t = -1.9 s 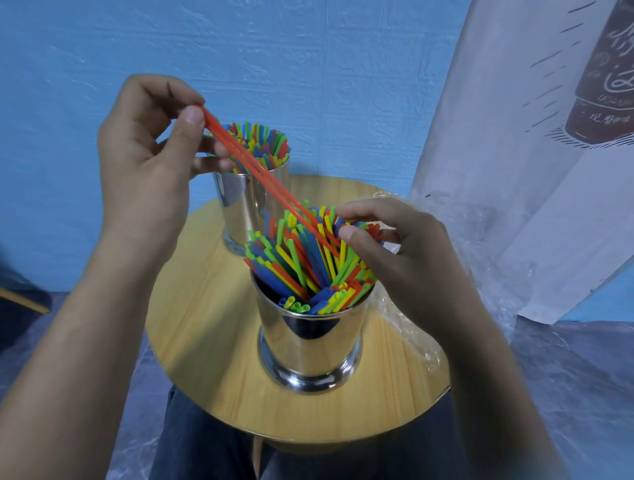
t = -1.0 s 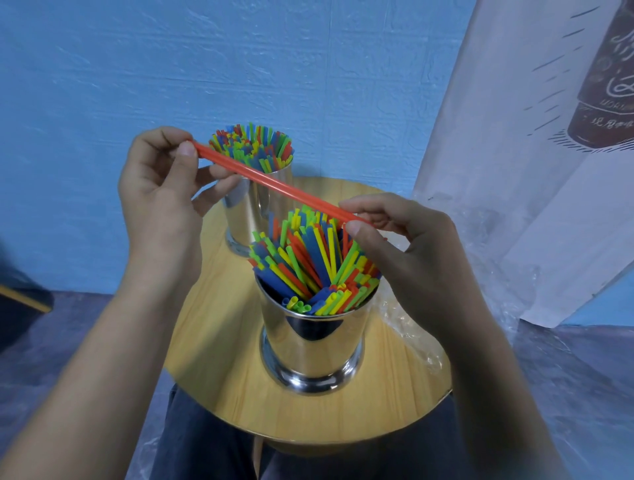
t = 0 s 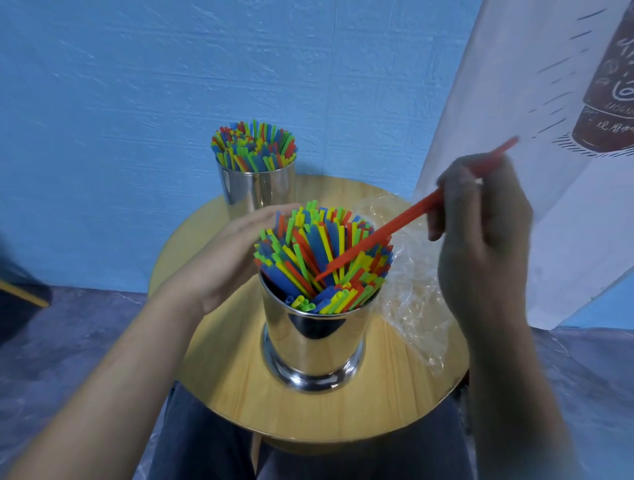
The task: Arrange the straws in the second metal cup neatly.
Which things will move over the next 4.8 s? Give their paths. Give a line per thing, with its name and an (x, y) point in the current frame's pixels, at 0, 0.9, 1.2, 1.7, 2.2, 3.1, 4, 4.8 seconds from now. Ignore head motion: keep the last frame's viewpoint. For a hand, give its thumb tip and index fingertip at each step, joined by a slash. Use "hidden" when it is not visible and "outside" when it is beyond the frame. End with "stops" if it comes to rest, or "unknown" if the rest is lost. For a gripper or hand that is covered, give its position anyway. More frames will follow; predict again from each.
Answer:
shiny metal cup: (314, 341) (314, 341) (314, 341) (311, 359) (311, 360) (302, 354) stops
bunch of multicolored straws: (322, 259) (322, 260) (325, 264) (321, 274) (320, 276) (312, 272) (313, 276) (312, 277)
left hand: (286, 220)/(306, 213) (278, 190)/(298, 195) (325, 229)/(326, 216) (311, 237)/(304, 207) (328, 237)/(333, 221) (330, 242)/(335, 208) (349, 243)/(341, 229) (349, 236)/(348, 227)
right hand: (455, 173)/(438, 192) (375, 214)/(365, 207) (379, 217)/(358, 220) (368, 215)/(350, 209) (370, 217)/(348, 223) (360, 228)/(337, 220) (354, 234)/(353, 230) (352, 234)/(352, 223)

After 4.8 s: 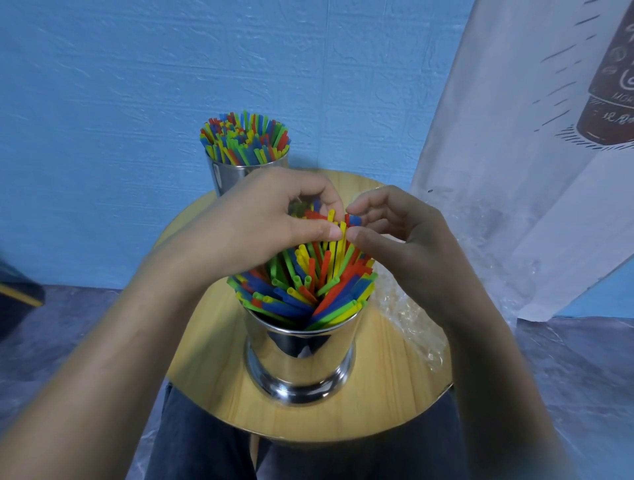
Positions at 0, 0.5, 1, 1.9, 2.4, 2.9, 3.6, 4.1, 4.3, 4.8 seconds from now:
yellow straw: hidden hidden (334, 245) (310, 184) (398, 171) (403, 205) hidden hidden hidden hidden
yellow straw: hidden hidden hidden hidden hidden hidden (280, 167) (363, 169) (430, 169) (353, 243)
left hand: (345, 231)/(343, 222) (340, 230)/(342, 219) (344, 217)/(345, 200) (274, 97)/(277, 93) (282, 172)/(282, 177) (328, 217)/(318, 213) (190, 83)/(201, 70) (249, 156)/(256, 153) (292, 176)/(303, 169) (332, 231)/(351, 205)
right hand: (348, 229)/(348, 217) (349, 229)/(351, 220) (340, 228)/(338, 230) (340, 230)/(335, 232) (454, 165)/(440, 165) (430, 178)/(442, 151) (359, 216)/(348, 226) (428, 182)/(415, 170) (501, 159)/(490, 162) (375, 200)/(384, 184)

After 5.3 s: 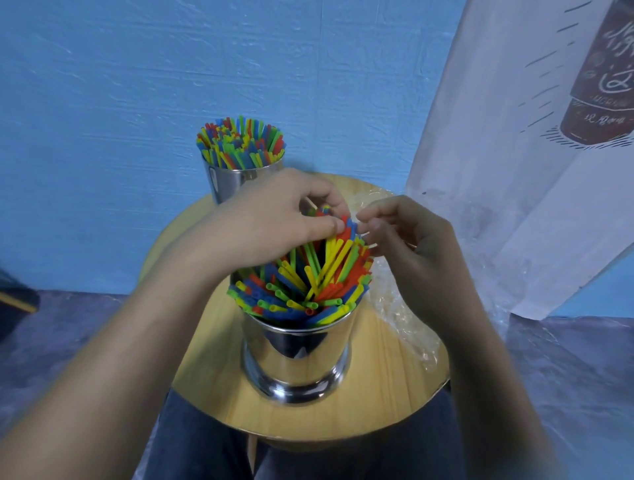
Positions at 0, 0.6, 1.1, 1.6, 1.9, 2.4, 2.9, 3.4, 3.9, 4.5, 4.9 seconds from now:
red straw: hidden (293, 159) (398, 173) (364, 232) hidden hidden hidden hidden hidden hidden hidden
left hand: (348, 222)/(349, 220) (235, 83)/(237, 88) (287, 179)/(293, 185) (298, 213)/(319, 213) (317, 226)/(323, 213) (323, 248)/(326, 236) (334, 237)/(329, 222) (331, 229)/(331, 225) (340, 227)/(342, 218) (337, 231)/(333, 218) (333, 228)/(333, 221)
right hand: (370, 219)/(358, 223) (358, 223)/(346, 217) (470, 169)/(452, 173) (381, 201)/(387, 171) (351, 232)/(345, 244) (345, 234)/(330, 255) (349, 238)/(330, 239) (346, 232)/(334, 236) (346, 229)/(336, 237) (341, 236)/(338, 239) (335, 238)/(336, 240)

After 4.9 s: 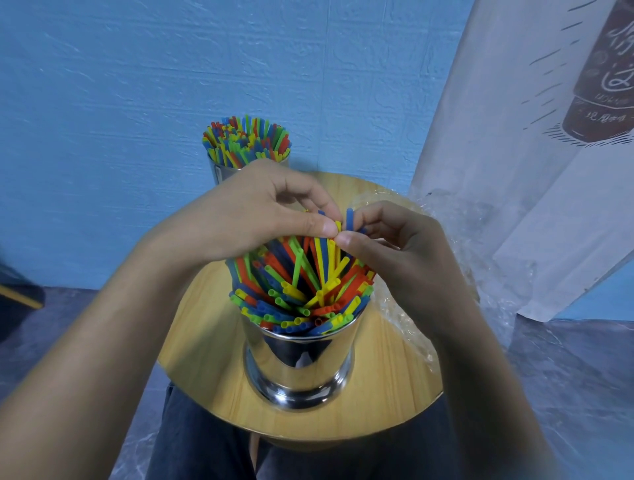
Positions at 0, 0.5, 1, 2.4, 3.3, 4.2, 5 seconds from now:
pair of yellow straws: hidden (327, 246) (336, 240) (338, 237) (281, 172) (346, 189) (354, 244)
left hand: (340, 228)/(340, 221) (332, 208)/(330, 207) (337, 205)/(339, 200) (337, 194)/(338, 181) (212, 102)/(223, 105) (232, 179)/(241, 190) (268, 226)/(302, 216)
right hand: (341, 238)/(342, 240) (346, 236)/(349, 228) (332, 223)/(328, 228) (341, 212)/(336, 221) (346, 226)/(329, 224) (413, 181)/(398, 179) (353, 223)/(364, 197)

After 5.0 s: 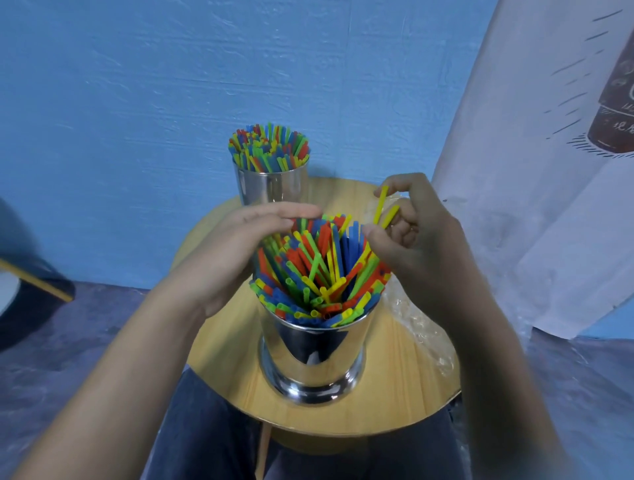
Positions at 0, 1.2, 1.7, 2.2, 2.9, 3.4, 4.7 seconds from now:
yellow straw: hidden hidden (350, 238) (295, 167) (410, 203) (341, 275) hidden
left hand: (288, 225)/(319, 217) (325, 228)/(332, 225) (348, 222)/(349, 219) (263, 148)/(253, 136) (310, 210)/(328, 206) (302, 223)/(331, 222) (370, 237)/(365, 237)
right hand: (368, 225)/(379, 200) (340, 233)/(340, 233) (350, 190)/(357, 181) (357, 214)/(346, 201) (445, 163)/(442, 157) (354, 240)/(339, 228) (372, 190)/(372, 189)

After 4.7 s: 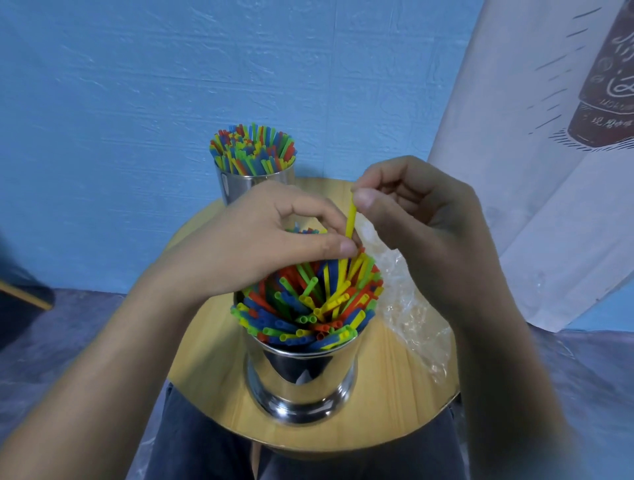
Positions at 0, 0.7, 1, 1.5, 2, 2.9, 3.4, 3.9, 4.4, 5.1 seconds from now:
bunch of multicolored straws: (308, 295) (305, 290) (305, 290) (307, 289) (307, 281) (308, 291) stops
yellow straw: (347, 245) (323, 185) (422, 188) hidden hidden hidden hidden hidden hidden hidden
green straw: hidden hidden hidden hidden hidden hidden hidden (326, 214) (294, 180) (379, 181)
left hand: (357, 248)/(352, 248) (261, 170)/(261, 178) (283, 205)/(301, 202) (275, 233)/(318, 226) (298, 219)/(290, 234) (342, 250)/(329, 242) (356, 240)/(349, 237) (321, 186)/(312, 195) (248, 141)/(247, 141) (285, 191)/(288, 204)
right hand: (359, 199)/(359, 198) (386, 216)/(380, 194) (485, 157)/(472, 166) (354, 234)/(342, 240) (354, 250)/(338, 252) (344, 231)/(335, 248) (352, 223)/(353, 230) (359, 223)/(354, 231) (354, 229)/(344, 223) (430, 177)/(423, 170)

